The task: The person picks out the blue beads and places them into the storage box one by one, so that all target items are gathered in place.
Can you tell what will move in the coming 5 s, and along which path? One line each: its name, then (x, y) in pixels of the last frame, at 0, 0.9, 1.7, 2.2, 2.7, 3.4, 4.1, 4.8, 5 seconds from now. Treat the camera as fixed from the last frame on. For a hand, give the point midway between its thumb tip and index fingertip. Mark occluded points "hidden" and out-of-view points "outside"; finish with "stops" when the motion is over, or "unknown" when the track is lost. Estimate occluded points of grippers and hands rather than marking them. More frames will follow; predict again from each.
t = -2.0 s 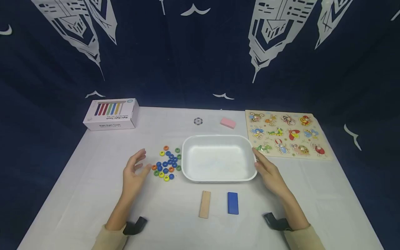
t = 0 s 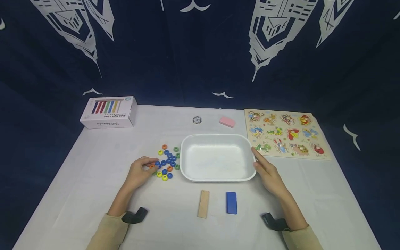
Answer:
blue bead: (157, 163) (161, 150) (235, 158) stops
blue bead: (160, 169) (160, 169) (160, 169) (160, 169) (160, 169) (161, 169) (161, 157) (227, 153) (229, 156)
left hand: (163, 163) (168, 150) (238, 158) (239, 152) (170, 152) (165, 166) (167, 158) (232, 154) (234, 157)

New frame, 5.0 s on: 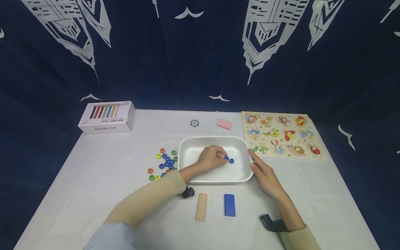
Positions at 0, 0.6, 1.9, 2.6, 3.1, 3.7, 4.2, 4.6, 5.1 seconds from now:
blue bead: (163, 175) (163, 175) (164, 175) (163, 166) (204, 152) (226, 160) (228, 163) stops
left hand: (231, 159) (234, 159) (168, 173) (169, 166) (209, 153) (231, 162) (229, 162) (187, 167) (168, 171)

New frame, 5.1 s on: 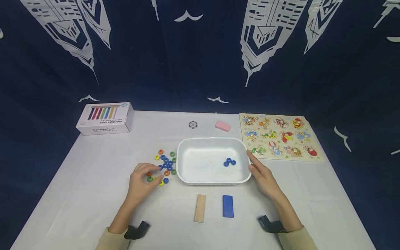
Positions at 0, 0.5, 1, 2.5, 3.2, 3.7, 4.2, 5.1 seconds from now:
blue bead: (166, 181) (166, 180) (186, 158) (225, 159) stops
blue bead: (161, 167) (161, 167) (161, 167) (161, 167) (161, 167) (161, 167) (159, 166) (219, 161)
left hand: (166, 172) (172, 180) (192, 160) (222, 157) (159, 157) (165, 164) (165, 165) (224, 162)

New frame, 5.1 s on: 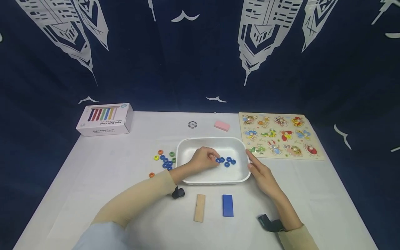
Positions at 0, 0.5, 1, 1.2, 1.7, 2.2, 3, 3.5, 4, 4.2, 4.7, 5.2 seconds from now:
blue bead: (165, 166) (165, 166) (165, 166) (165, 166) (165, 166) (164, 165) (201, 150) (218, 154) (219, 157) stops
left hand: (223, 161) (226, 162) (208, 156) (181, 155) (166, 160) (169, 165) (206, 151) (223, 155) (223, 156) (221, 153) (173, 148) (166, 153)

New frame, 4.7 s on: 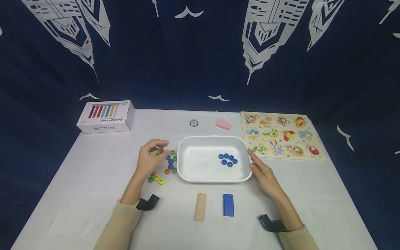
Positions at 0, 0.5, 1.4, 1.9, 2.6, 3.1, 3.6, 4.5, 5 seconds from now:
blue bead: (164, 156) (164, 156) (173, 145) (214, 157) (221, 162) stops
blue bead: (168, 158) (168, 158) (168, 158) (168, 158) (168, 158) (168, 158) (168, 158) (166, 149) (204, 150)
left hand: (174, 147) (167, 152) (178, 146) (218, 158) (225, 163) (198, 151) (169, 149) (172, 150) (208, 150)

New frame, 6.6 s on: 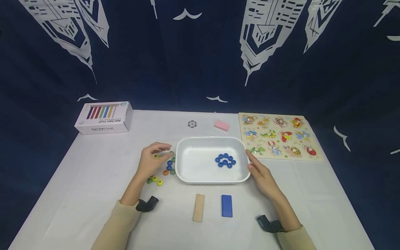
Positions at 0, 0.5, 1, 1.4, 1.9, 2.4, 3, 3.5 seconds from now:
blue bead: (169, 162) (169, 162) (169, 163) (170, 162) (182, 147) (211, 150) (216, 156) (216, 156)
left hand: (176, 150) (175, 158) (173, 161) (175, 161) (187, 149) (215, 151) (219, 157) (206, 147)

